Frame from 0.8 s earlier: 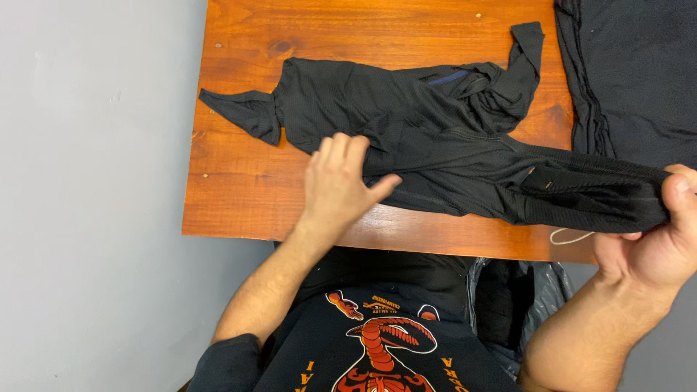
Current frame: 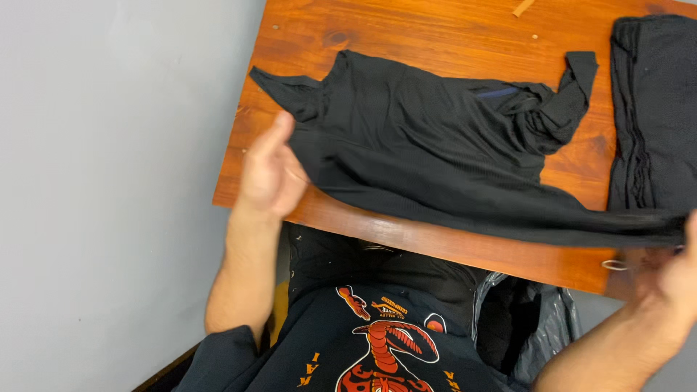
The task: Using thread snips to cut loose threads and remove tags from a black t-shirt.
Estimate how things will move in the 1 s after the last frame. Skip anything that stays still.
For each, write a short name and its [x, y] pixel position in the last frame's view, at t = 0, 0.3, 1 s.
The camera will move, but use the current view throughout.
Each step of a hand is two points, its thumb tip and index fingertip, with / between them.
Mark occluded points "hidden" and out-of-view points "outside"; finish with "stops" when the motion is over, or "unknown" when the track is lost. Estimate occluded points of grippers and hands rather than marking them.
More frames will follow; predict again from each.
black t-shirt: [436, 147] [454, 145] [459, 145]
thread snips: hidden [594, 220] [482, 232]
left hand: [286, 114]/[318, 115] [376, 184]/[398, 186] [416, 232]/[407, 218]
right hand: [678, 209]/[660, 210] [554, 193]/[564, 191] [453, 226]/[450, 216]

